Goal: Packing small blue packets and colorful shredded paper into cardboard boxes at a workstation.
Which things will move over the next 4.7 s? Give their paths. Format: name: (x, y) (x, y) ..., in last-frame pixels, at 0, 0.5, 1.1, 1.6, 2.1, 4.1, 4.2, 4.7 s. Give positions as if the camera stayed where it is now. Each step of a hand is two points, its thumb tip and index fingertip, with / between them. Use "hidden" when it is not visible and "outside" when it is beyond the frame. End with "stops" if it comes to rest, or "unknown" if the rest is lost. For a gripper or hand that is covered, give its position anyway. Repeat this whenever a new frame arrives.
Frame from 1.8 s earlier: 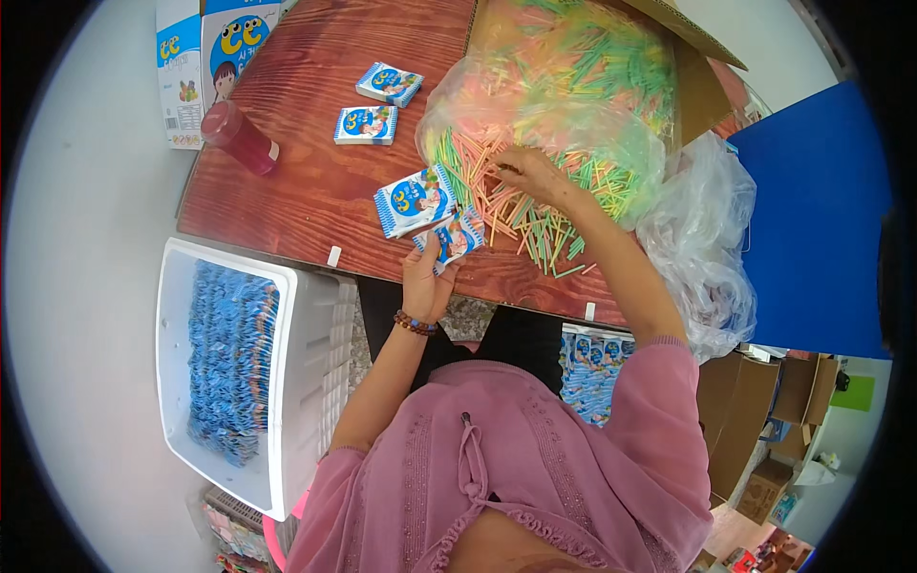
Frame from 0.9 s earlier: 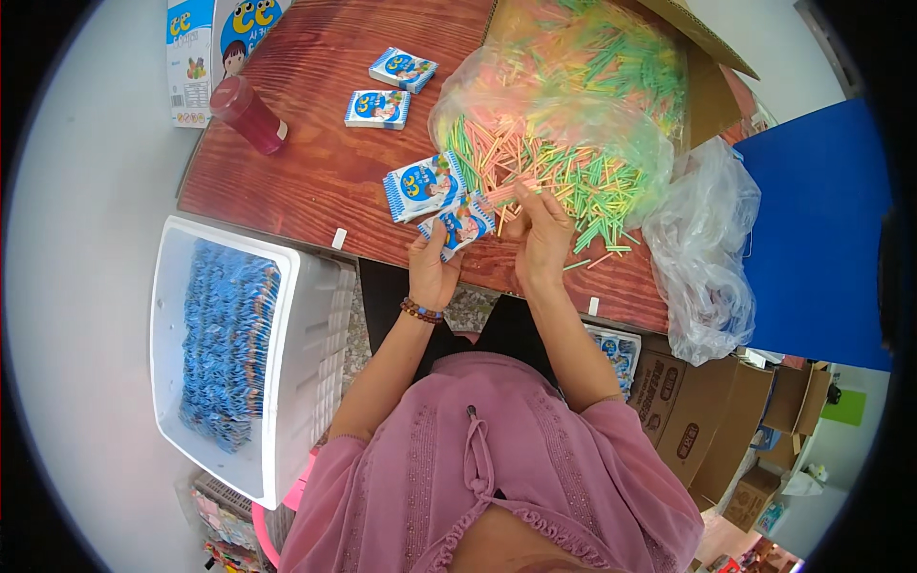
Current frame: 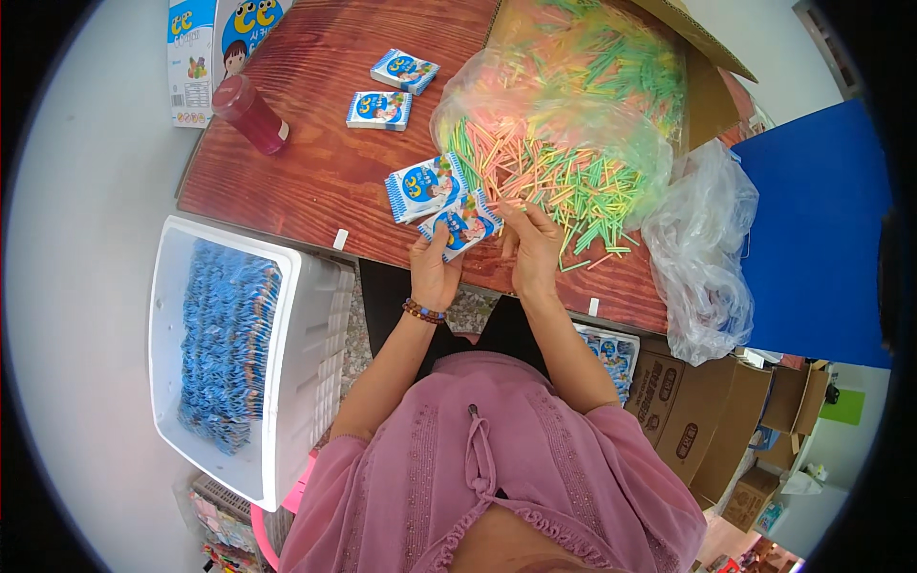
blue and white candy packet: (463, 226) (453, 228) (478, 225) (457, 210) (364, 140) (374, 133) stops
blue and white candy packet: (426, 186) (426, 186) (426, 186) (426, 186) (426, 186) (458, 230) (461, 234) (453, 242)
left hand: (440, 223)/(451, 210) (438, 223)/(448, 208) (431, 231)/(420, 204) (450, 211)/(452, 202) (361, 137)/(358, 138) (431, 219)/(438, 218) (438, 225)/(444, 222) (434, 231)/(439, 228)
right hand: (506, 208)/(500, 208) (479, 226)/(474, 213) (494, 235)/(495, 224) (482, 201)/(475, 204) (500, 237)/(491, 234) (484, 233)/(481, 230) (486, 228)/(483, 226) (479, 236)/(479, 240)

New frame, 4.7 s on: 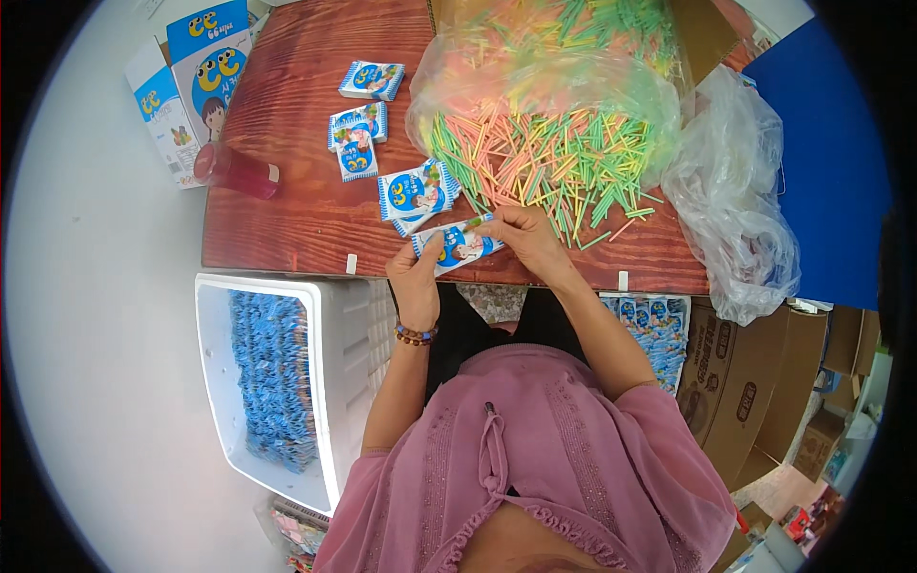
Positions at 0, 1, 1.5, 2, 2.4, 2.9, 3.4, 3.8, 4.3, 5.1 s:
blue and white candy packet: (458, 244) (443, 249) (444, 248) (441, 247) (440, 246) (441, 247) (438, 242) (463, 218) (466, 214) (463, 208)
bunch of pink and yellow candy sticks: hidden hidden hidden (510, 155) (508, 152) (517, 141) (516, 169) (530, 157) (517, 175) (504, 183)
left hand: (436, 237)/(442, 232) (420, 242)/(431, 241) (422, 243)/(430, 238) (420, 243)/(427, 235) (421, 242)/(427, 234) (421, 242)/(428, 233) (417, 240)/(425, 230) (432, 214)/(446, 207) (439, 213)/(452, 198) (441, 208)/(455, 190)
right hand: (484, 231)/(486, 235) (536, 184)/(503, 164) (522, 181)/(507, 171) (510, 165)/(501, 153) (508, 161)/(502, 148) (517, 146)/(514, 139) (509, 183)/(506, 173) (548, 139)/(531, 138) (526, 164)/(511, 155) (490, 179)/(464, 155)

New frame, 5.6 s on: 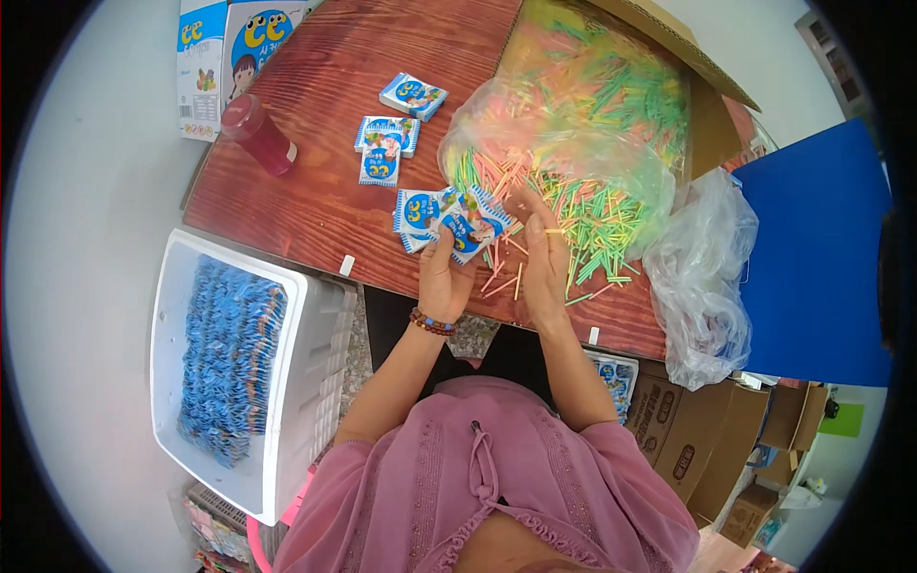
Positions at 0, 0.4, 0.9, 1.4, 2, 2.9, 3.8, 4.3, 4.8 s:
blue and white candy packet: (474, 225) (470, 216) (419, 210) (382, 164) (375, 168) stops
blue and white candy packet: (423, 211) (423, 211) (423, 211) (423, 211) (423, 203) (469, 252) (493, 271) stops
left hand: (446, 226)/(457, 207) (435, 227)/(455, 216) (423, 211)/(422, 203) (381, 159)/(362, 154) (404, 205)/(385, 209) (439, 247)/(443, 236) (435, 261)/(446, 264) stops
right hand: (535, 218)/(522, 192) (510, 209)/(500, 206) (491, 207)/(479, 205) (551, 240)/(555, 240) (551, 244)/(552, 241) (490, 246)/(490, 254) (540, 246)/(536, 252) (571, 226)/(553, 212) (557, 219)/(546, 211)

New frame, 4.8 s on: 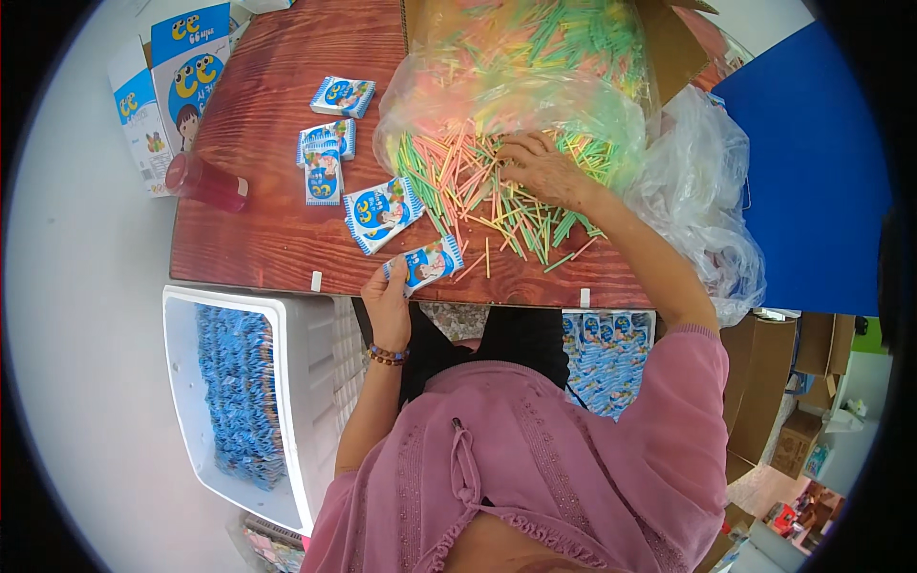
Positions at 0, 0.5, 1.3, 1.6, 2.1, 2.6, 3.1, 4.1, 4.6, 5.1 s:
blue and white candy packet: (426, 265) (421, 267) (415, 252) (437, 236) (426, 241) (429, 231) (409, 233) (400, 253) (406, 252) (393, 237)
bunch of yellow and green candy sticks: hidden (517, 155) (518, 162) (504, 185) (491, 202) (469, 210) hidden hidden hidden hidden
pink candy stick: hidden hidden hidden hidden hidden hidden (455, 278) (463, 225) (421, 231) hidden
left hand: (397, 263)/(408, 257) (396, 261)/(407, 257) (392, 250)/(403, 247) (411, 231)/(422, 224) (401, 236)/(417, 227) (401, 229)/(413, 217) (388, 227)/(400, 206) (374, 252)/(393, 231) (383, 249)/(397, 227) (375, 246)/(390, 221)
right hand: (521, 181)/(507, 175) (521, 160)/(508, 142) (533, 142)/(514, 145) (523, 166)/(503, 163) (501, 184)/(486, 174) (474, 197)/(452, 186) (439, 212)/(424, 179) (470, 219)/(472, 210) (427, 233)/(423, 226) (460, 217)/(452, 200)

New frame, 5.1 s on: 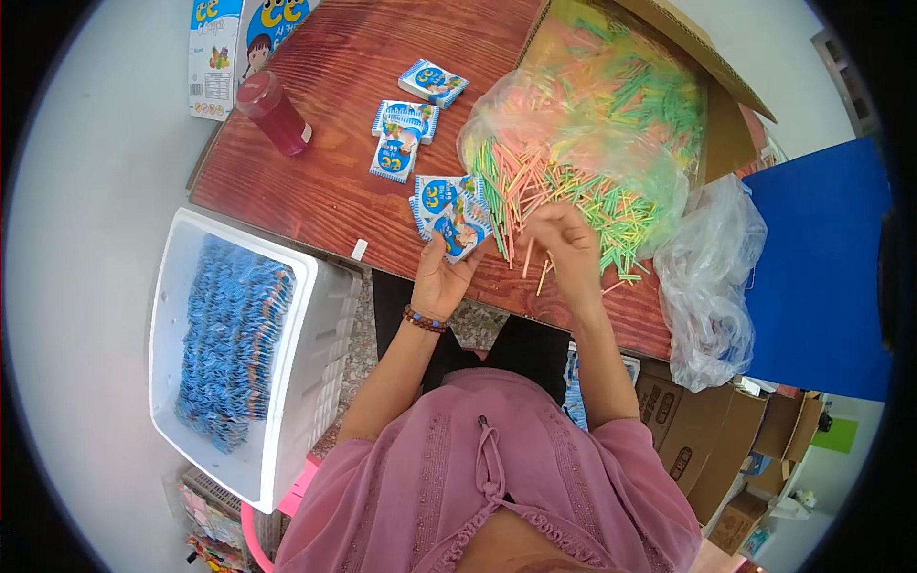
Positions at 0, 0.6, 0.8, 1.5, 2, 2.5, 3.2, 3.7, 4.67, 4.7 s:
blue and white candy packet: (461, 228) (441, 220) (380, 170) (393, 159) stops
blue and white candy packet: (446, 196) (446, 196) (446, 196) (453, 196) (477, 217) (489, 245) (490, 258) (486, 266) stops
left hand: (434, 232)/(452, 213) (427, 218)/(434, 207) (371, 172)/(379, 167) (427, 187)/(404, 179) (447, 209)/(441, 203) (457, 233)/(462, 229) (451, 246)/(460, 248) (451, 254)/(457, 252) stops
right hand: (535, 227)/(530, 210) (474, 215)/(472, 224) (515, 206)/(509, 205) (534, 220)/(533, 215) (494, 217)/(492, 216) (497, 239)/(499, 248) (504, 272)/(499, 265) (626, 232)/(624, 218) (624, 228)/(614, 207) (624, 228)/(614, 207)

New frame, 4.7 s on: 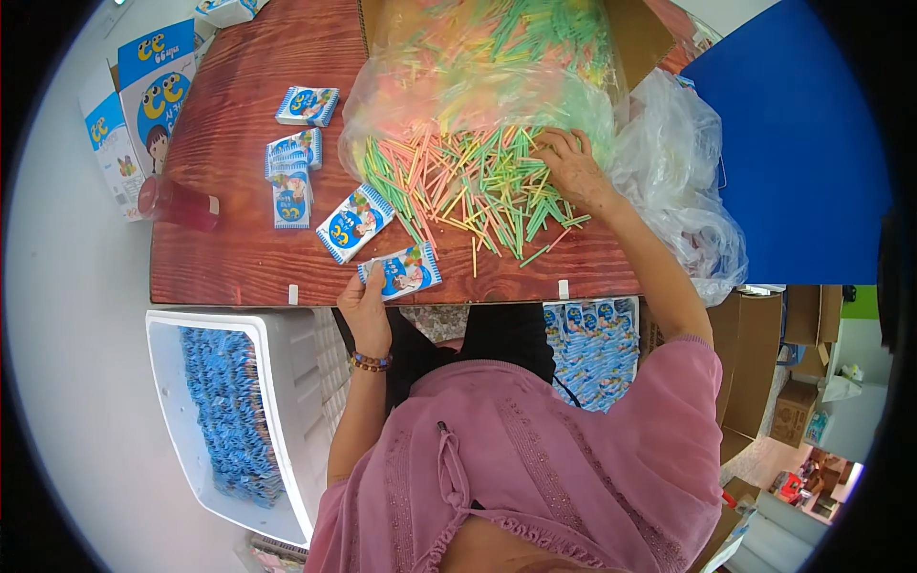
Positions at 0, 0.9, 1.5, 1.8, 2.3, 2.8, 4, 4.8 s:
blue and white candy packet: (401, 272) (408, 256) (416, 230) (419, 223) (427, 201) (419, 198) (406, 227) (394, 237)
bunch of mostly green candy sticks: hidden (530, 142) (473, 172) (465, 185) (447, 174) hidden hidden hidden
green candy stick: hidden hidden hidden hidden hidden (468, 174) (462, 171) (425, 207)
left hand: (374, 269)/(381, 263) (378, 251)/(390, 247) (389, 227)/(403, 219) (390, 225)/(407, 215) (398, 204)/(413, 188) (392, 204)/(404, 186) (410, 230)/(411, 226) (411, 237)/(407, 226)
right hand: (557, 171)/(537, 153) (523, 134)/(506, 148) (472, 156)/(449, 162) (449, 177)/(429, 176) (460, 166)/(433, 146) (475, 159)/(446, 130) (435, 180)/(427, 185) (422, 215)/(436, 214)

